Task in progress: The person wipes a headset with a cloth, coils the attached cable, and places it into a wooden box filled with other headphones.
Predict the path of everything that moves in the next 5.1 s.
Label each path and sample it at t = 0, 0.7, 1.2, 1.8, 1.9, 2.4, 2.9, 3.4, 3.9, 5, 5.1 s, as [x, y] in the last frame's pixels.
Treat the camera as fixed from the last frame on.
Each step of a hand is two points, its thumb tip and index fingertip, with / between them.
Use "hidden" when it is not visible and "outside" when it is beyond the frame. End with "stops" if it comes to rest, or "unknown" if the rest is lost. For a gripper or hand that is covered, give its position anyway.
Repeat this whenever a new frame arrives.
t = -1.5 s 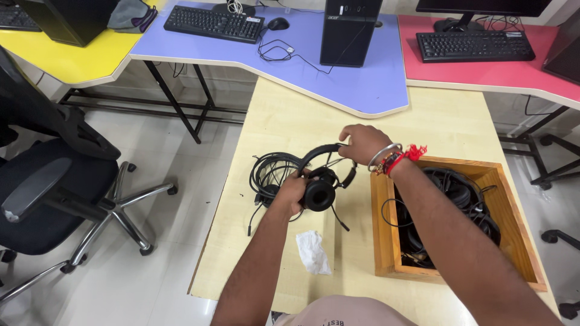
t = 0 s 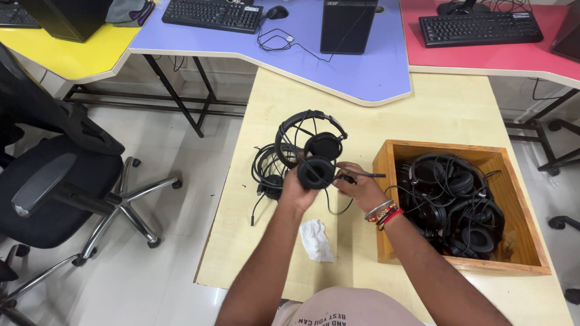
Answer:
black wired headset: [313, 152] [318, 163] [294, 160] [283, 155] [283, 155] [283, 154] [287, 161] stops
black wired headset: [446, 177] [446, 177] [446, 177] [446, 177] [446, 177] [446, 177] [446, 177] [446, 177] [430, 166] [442, 159] [440, 155]
left hand: [307, 157]/[307, 154] [311, 171]/[307, 169] [278, 154]/[276, 162] [278, 162]/[268, 148] [276, 163]/[269, 149] [279, 166]/[264, 150] [269, 163]/[249, 155] [335, 144]/[325, 137] [417, 154]/[400, 142] [466, 154]/[439, 150] [459, 152]/[434, 145]
right hand: [334, 182]/[334, 172] [332, 176]/[331, 178] [306, 164]/[305, 166] [295, 172]/[301, 158] [296, 174]/[297, 161] [300, 173]/[307, 163] [306, 174]/[313, 170] [358, 160]/[359, 156] [463, 177]/[470, 173] [493, 173]/[498, 169] [499, 171]/[504, 166]

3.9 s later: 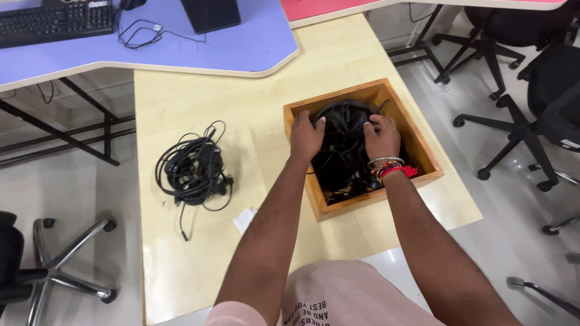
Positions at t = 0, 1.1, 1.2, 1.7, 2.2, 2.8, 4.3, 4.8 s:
black wired headset: [345, 122] [353, 112] [350, 109] [316, 115] [251, 139] [235, 169] [225, 135] [203, 127]
left hand: [322, 118]/[306, 111] [359, 104]/[339, 107] [353, 104]/[333, 105] [304, 112]/[295, 107] [211, 130]/[221, 130] [219, 149]/[217, 148] [188, 129]/[199, 134] [155, 123]/[169, 123]
right hand: [367, 124]/[371, 119] [391, 112]/[394, 107] [394, 108]/[398, 103] [362, 104]/[355, 108] [294, 134]/[300, 138] [256, 145]/[254, 140] [251, 149]/[246, 149] [258, 192]/[260, 194]

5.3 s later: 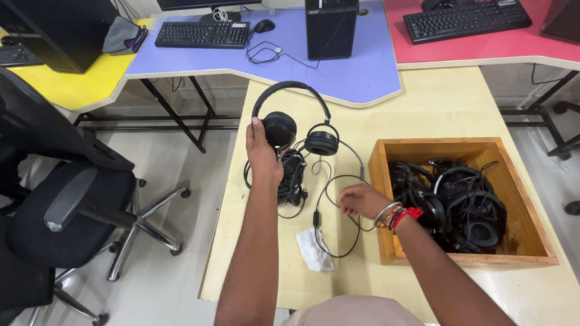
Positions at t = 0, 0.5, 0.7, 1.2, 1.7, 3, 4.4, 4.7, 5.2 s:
black wired headset: [295, 121] [311, 131] [320, 138] [338, 152] [335, 146] [325, 180] [306, 141] [300, 140] [291, 127]
left hand: [254, 119]/[266, 118] [270, 132]/[287, 130] [279, 136]/[298, 135] [324, 166]/[316, 161] [329, 169]/[316, 162] [297, 191]/[294, 181] [291, 159]/[282, 155] [290, 156]/[279, 156] [285, 144]/[273, 146]
right hand: [340, 200]/[340, 207] [339, 166]/[333, 164] [338, 164]/[332, 168] [341, 170]/[339, 181] [342, 170]/[339, 181] [344, 135]/[345, 140] [320, 196]/[311, 191] [313, 210]/[313, 207] [348, 193]/[347, 205]

